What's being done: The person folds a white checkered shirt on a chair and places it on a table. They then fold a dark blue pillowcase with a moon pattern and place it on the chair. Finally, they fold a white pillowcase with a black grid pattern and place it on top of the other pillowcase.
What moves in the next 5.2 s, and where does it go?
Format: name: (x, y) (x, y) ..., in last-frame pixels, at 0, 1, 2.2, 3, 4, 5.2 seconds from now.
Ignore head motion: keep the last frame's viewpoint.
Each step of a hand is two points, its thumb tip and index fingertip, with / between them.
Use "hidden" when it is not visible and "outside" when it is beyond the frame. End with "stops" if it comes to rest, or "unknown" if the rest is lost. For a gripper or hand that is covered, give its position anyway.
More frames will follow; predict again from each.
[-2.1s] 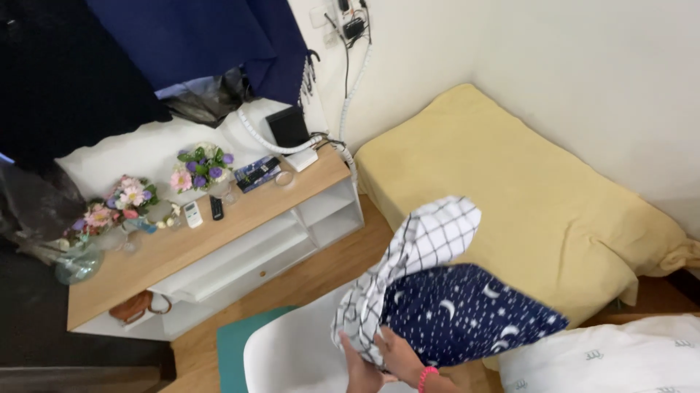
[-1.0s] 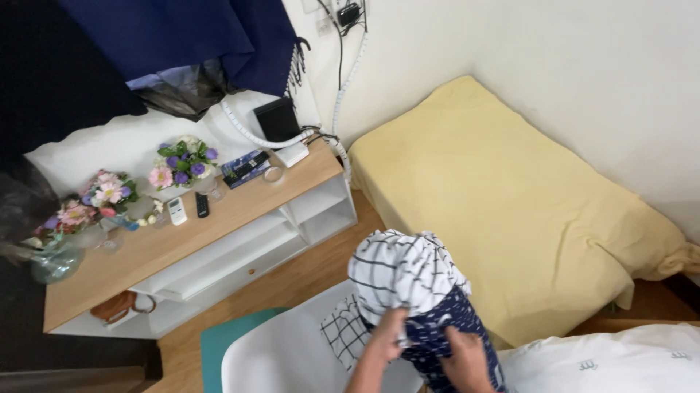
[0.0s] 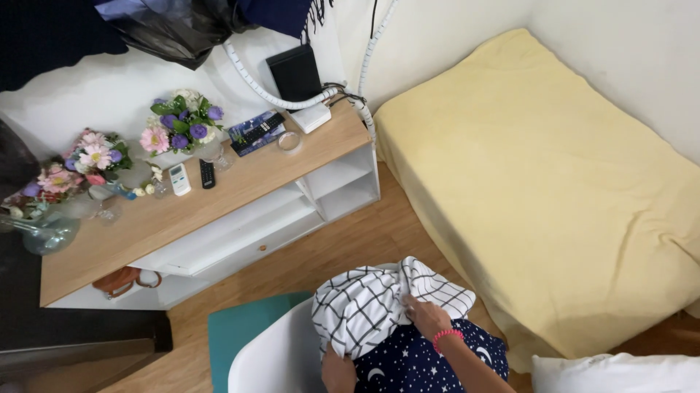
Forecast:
white pillowcase with black grid: (377, 303) (356, 294) (391, 269) (399, 268) (389, 287) (390, 269)
navy moon-and-star pillow: (421, 360) (423, 344) (418, 344) (422, 344) (421, 361) (436, 343)
left hand: (342, 355)/(328, 344) (367, 343)/(346, 325) (378, 305)/(369, 308) (360, 309)/(350, 293) (340, 348)/(337, 333) (360, 328)/(357, 310)
right hand: (410, 310)/(408, 293) (412, 328)/(422, 307) (416, 271)/(418, 274) (415, 306)/(415, 288) (440, 307)/(439, 298) (369, 330)/(389, 288)

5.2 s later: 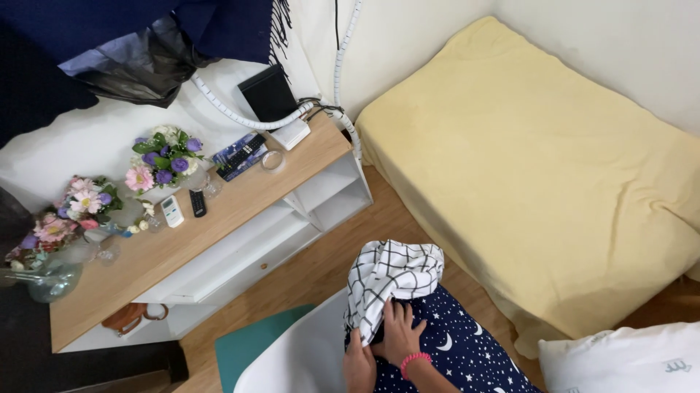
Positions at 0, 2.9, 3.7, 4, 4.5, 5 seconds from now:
white pillowcase with black grid: (388, 278) (391, 291) (377, 310) (358, 296) (389, 302) (405, 297)
navy moon-and-star pillow: (443, 347) (436, 352) (439, 365) (421, 369) (422, 368) (437, 368)
right hand: (374, 342)/(389, 297) (441, 301)/(440, 290) (414, 362)/(410, 345) (429, 357)/(425, 342) (459, 337)/(456, 329) (469, 330)/(472, 317)

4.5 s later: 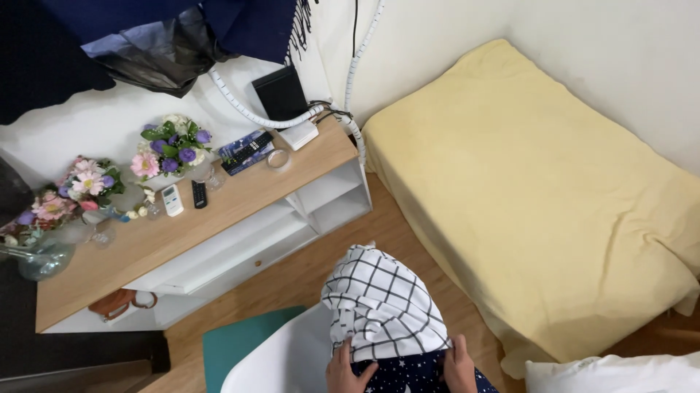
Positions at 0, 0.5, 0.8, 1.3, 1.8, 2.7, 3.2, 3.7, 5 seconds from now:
white pillowcase with black grid: (383, 306) (399, 301) (399, 308) (391, 312) (390, 297) (397, 295) (414, 307) (376, 287) (346, 310)
navy moon-and-star pillow: (410, 373) (425, 374) (441, 378) (422, 380) (411, 371) (407, 370) stops
left hand: (370, 358)/(347, 334) (393, 358)/(390, 335) (410, 372)/(410, 352) (382, 375)/(355, 351) (370, 344)/(362, 337) (389, 358)/(379, 343) unknown
right hand: (448, 346)/(446, 338) (459, 340)/(463, 327) (459, 327)/(455, 310) (451, 345)/(453, 331) (435, 334)/(443, 315) (431, 259)/(429, 254) (389, 287)/(389, 274) (443, 260)/(441, 248) (356, 377)/(366, 327)

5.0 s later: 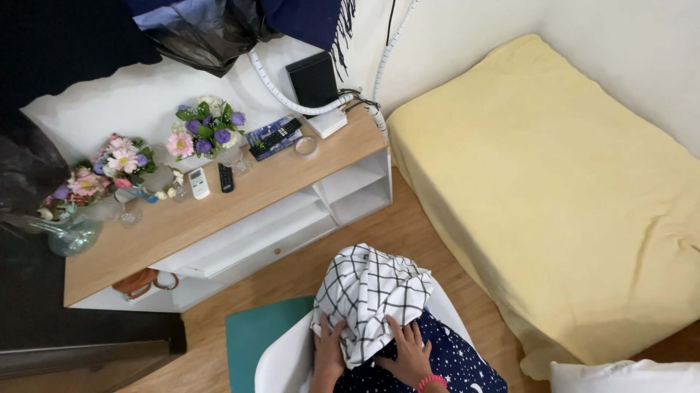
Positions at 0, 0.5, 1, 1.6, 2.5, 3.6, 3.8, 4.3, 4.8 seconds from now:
white pillowcase with black grid: (370, 297) (385, 298) (419, 304) (425, 293) (399, 283) (420, 314) (411, 316) (414, 307) (419, 311)
navy moon-and-star pillow: (427, 358) (439, 359) (435, 367) (448, 388) (432, 371) (442, 383) (432, 389) outside outside
left hand: (346, 345)/(343, 319) (370, 331)/(358, 326) (431, 352)/(414, 353) (457, 373)/(440, 320) (418, 319)/(396, 299) (431, 391)/(412, 377) (384, 351)/(394, 354) (394, 342)/(402, 339) (418, 362)/(417, 349)
right hand: (378, 363)/(390, 315) (369, 387)/(411, 318) unknown

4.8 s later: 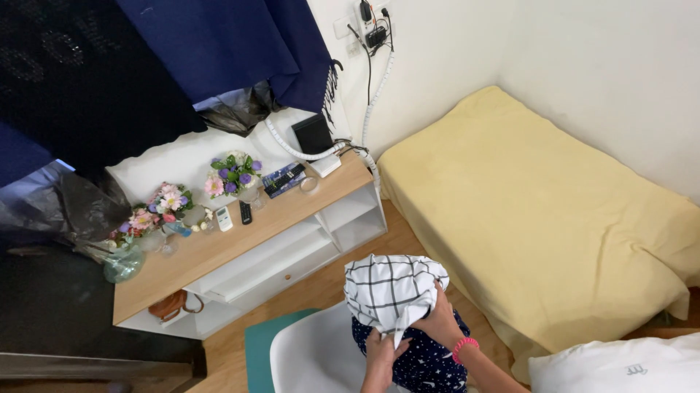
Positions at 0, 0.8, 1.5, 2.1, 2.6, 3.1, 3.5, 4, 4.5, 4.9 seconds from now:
white pillowcase with black grid: (393, 291) (384, 304) (386, 303) (387, 314) (387, 302) (393, 282) (405, 282) (406, 291) (396, 316) (388, 325)
navy moon-and-star pillow: (421, 355) (423, 355) (421, 360) (436, 354) (433, 353) (415, 348) (422, 357) (427, 361) (446, 372) (444, 377)
left hand: (396, 334)/(396, 326) (369, 341)/(369, 331) (372, 311)/(389, 307) (379, 355)/(390, 347) (430, 355)/(417, 312) (390, 298)/(382, 288) (395, 282)/(362, 266) (389, 303)/(385, 306) (370, 343)/(364, 348) (355, 287)/(329, 285)
right hand: (404, 318)/(434, 275) (414, 312)/(419, 297) (396, 320)/(415, 281) (419, 298)/(424, 292) (411, 316)/(416, 289) (458, 330)/(427, 310) (450, 330)/(430, 318) (434, 334)/(430, 326) (418, 306)/(447, 295) (422, 335)/(430, 320)

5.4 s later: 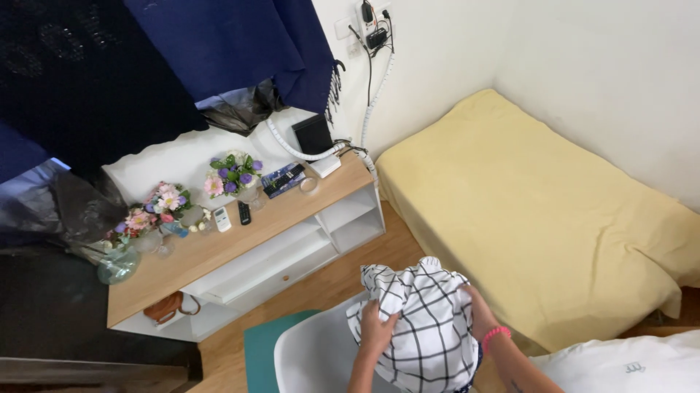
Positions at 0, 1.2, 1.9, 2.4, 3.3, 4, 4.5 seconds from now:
white pillowcase with black grid: (419, 323) (403, 313) (378, 295) (391, 300) (380, 299) (342, 320) (341, 329)
navy moon-and-star pillow: (465, 377) hidden (427, 326) (435, 352) (427, 303) (402, 275) (397, 292)
left hand: (396, 312)/(380, 298) (388, 304)/(363, 284) (379, 340)/(354, 318) (369, 289)/(365, 281) (347, 282)/(356, 285) (266, 357)/(275, 344) (365, 309)/(345, 293)
right hand: (454, 292)/(446, 288) (445, 298)/(439, 309) (368, 329)/(368, 325) (412, 286)/(417, 273) (387, 314)/(386, 286) (414, 295)/(416, 289) (401, 298)/(400, 299)

